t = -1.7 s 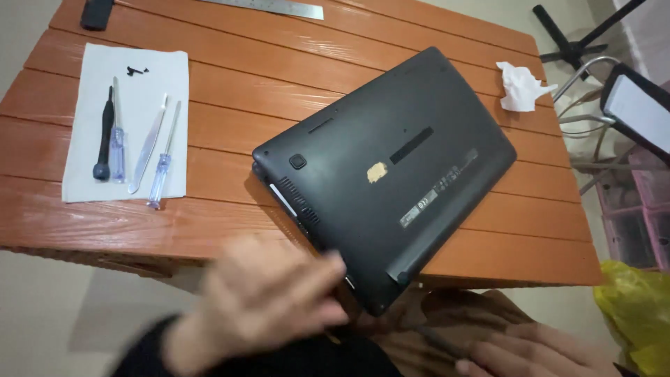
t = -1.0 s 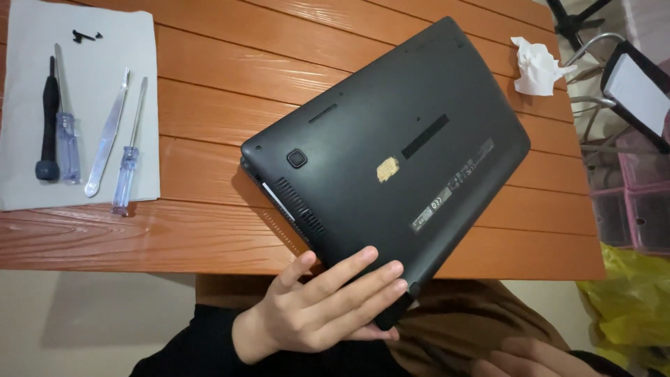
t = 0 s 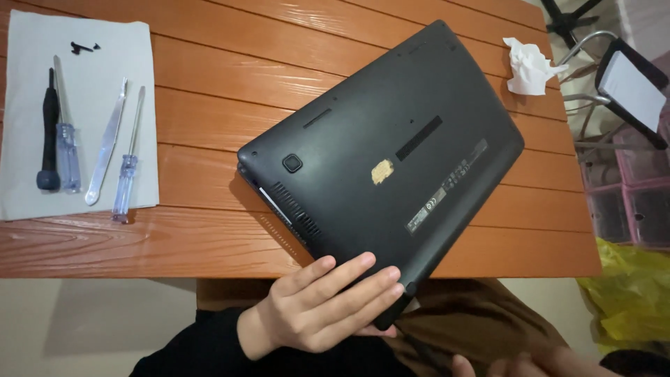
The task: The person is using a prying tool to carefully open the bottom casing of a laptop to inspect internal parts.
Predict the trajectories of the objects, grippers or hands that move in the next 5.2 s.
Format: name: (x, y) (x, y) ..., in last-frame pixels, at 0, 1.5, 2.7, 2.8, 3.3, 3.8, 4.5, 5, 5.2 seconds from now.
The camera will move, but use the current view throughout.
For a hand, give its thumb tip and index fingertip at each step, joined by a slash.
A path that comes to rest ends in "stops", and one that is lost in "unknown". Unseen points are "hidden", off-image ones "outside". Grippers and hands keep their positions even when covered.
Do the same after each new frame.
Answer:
black laptop: (385, 169) (362, 167) (370, 159) (369, 161) (373, 159) (372, 155) stops
black screwdriver with yellow cap: (440, 360) (435, 353) (440, 347) (444, 343) hidden hidden hidden (447, 337) (454, 333)
left hand: (400, 330)/(402, 286) (387, 322)/(403, 282) (393, 317)/(411, 279) (395, 314)/(411, 280) (403, 315)/(412, 277) (397, 306)/(413, 275) (395, 306)/(413, 273) (393, 302)/(415, 271) (388, 300)/(413, 270)
right hand: outside/(478, 362) (426, 327)/(443, 328) (438, 329)/(448, 323) (441, 325)/(446, 324) (422, 362)/(462, 355) (434, 341)/(457, 342) (434, 321)/(447, 314) (448, 315)/(462, 325) (462, 324)/(455, 321)

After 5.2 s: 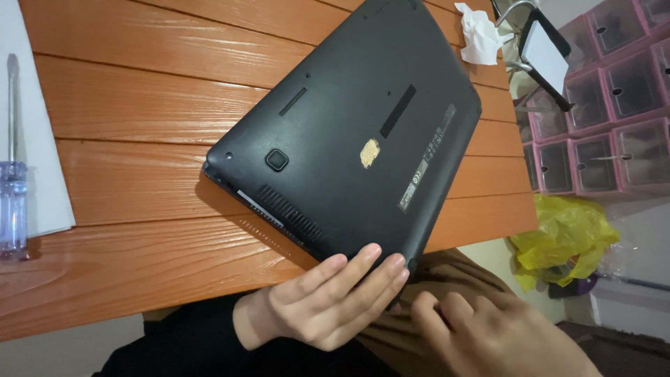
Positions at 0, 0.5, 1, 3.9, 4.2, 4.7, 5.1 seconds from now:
black laptop: (358, 147) (357, 144) (353, 145) (343, 149) stops
black screwdriver with yellow cap: (442, 317) (442, 312) hidden (422, 352) (432, 352) (431, 359) (435, 345)
left hand: (388, 308)/(408, 270) (396, 308)/(411, 268) (397, 311)/(407, 272) (386, 322)/(393, 279) (383, 326)/(390, 282) stops
right hand: (449, 308)/(441, 305) (418, 308)/(437, 334) (447, 316)/(430, 292) (458, 368)/(448, 354) (457, 369)/(437, 358) (427, 360)/(411, 337) (424, 349)/(425, 326)

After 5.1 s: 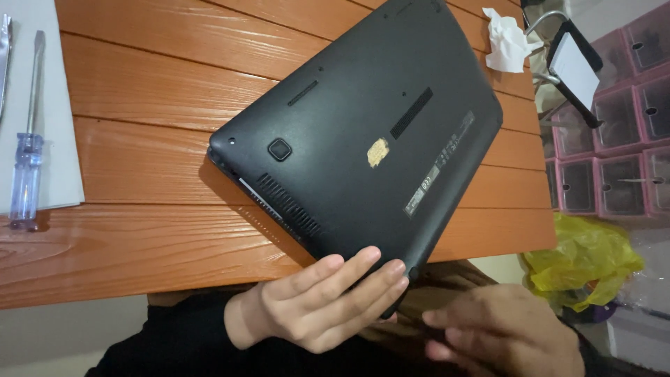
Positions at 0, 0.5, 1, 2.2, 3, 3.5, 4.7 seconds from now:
black screwdriver with yellow cap: (448, 341) (457, 351) (466, 347) (454, 346) (513, 337) (495, 324) (487, 369)
left hand: (395, 318)/(408, 278) (396, 317)/(407, 277) (395, 316)/(409, 277) (397, 317)/(410, 279) (381, 351)/(392, 309) (361, 322)/(376, 319) (428, 326)/(429, 320)
right hand: (436, 345)/(439, 321) (431, 352)/(444, 331) (432, 350)/(449, 323) (418, 342)/(430, 337) (464, 343)/(464, 328) (443, 341)/(465, 317) outside/(518, 354)

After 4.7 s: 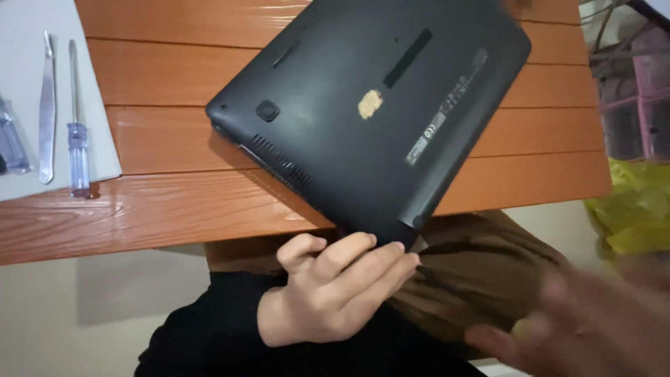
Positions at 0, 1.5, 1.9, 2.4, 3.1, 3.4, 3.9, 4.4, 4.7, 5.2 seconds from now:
black laptop: (372, 103) (367, 117) (367, 111) (351, 99) stops
black screwdriver with yellow cap: (487, 309) (493, 319) (481, 269) (474, 226) (550, 270) (518, 253) (481, 240) (478, 239) (472, 242) (464, 252)
left hand: (411, 265)/(413, 261) (357, 268)/(355, 202) (359, 262)/(365, 198) (410, 235)/(390, 182) (419, 241)/(396, 183) (417, 239)/(394, 183) (407, 238)/(394, 180) (403, 238)/(393, 182) (400, 238)/(393, 183) (395, 237)/(394, 184)
right hand: (464, 329)/(514, 291) (451, 289)/(426, 279) (448, 291)/(422, 260) (430, 229)/(428, 235) (505, 273)/(505, 253) (512, 256)/(483, 225) (461, 257)/(445, 237) (453, 255)/(444, 232) (440, 251)/(437, 231) (441, 250)/(440, 239)

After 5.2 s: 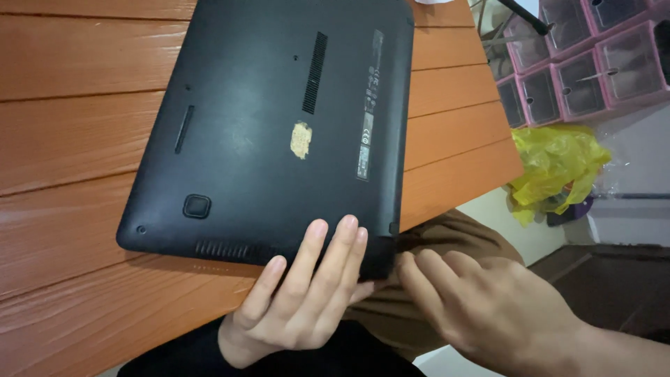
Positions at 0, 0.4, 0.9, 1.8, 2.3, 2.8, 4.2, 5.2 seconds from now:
black laptop: (290, 129) (292, 125) (294, 127) (288, 134) (285, 139) (285, 139) (281, 141) (287, 137)
black screwdriver with yellow cap: (440, 274) (442, 273) (465, 265) (483, 260) (474, 271) (478, 280) (477, 281) (480, 301)
left hand: (379, 287)/(364, 226) (392, 279)/(363, 222) (397, 283)/(362, 226) (392, 287)/(362, 232) (387, 290)/(357, 234) (385, 290)/(357, 233) (378, 299)/(357, 237) (392, 295)/(363, 235)
right hand: (418, 278)/(413, 264) (400, 267)/(420, 292) (445, 271)/(437, 262) (440, 270)/(423, 265) (452, 267)/(415, 275) (437, 269)/(417, 282) (473, 291)/(421, 281) (409, 289)/(410, 274)

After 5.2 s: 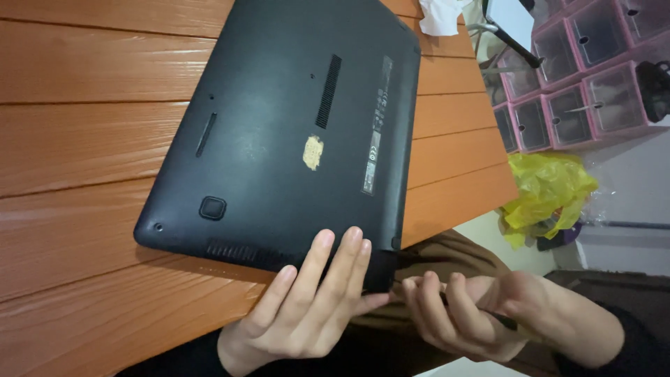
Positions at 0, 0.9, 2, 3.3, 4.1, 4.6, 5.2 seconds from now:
black laptop: (300, 143) (299, 144) (295, 143) (335, 137) (331, 137) stops
black screwdriver with yellow cap: (476, 310) (477, 312) (460, 257) (470, 269) (428, 280) (444, 282) (419, 292)
left hand: (393, 299)/(368, 239) (397, 296)/(368, 240) (391, 299)/(364, 238) (400, 289)/(405, 270) (415, 283)/(390, 244) stops
right hand: (408, 297)/(409, 282) (415, 296)/(411, 288) (432, 283)/(409, 269) (479, 290)/(459, 284) (453, 305)/(413, 299) (470, 289)/(462, 289) (429, 304)/(399, 299)

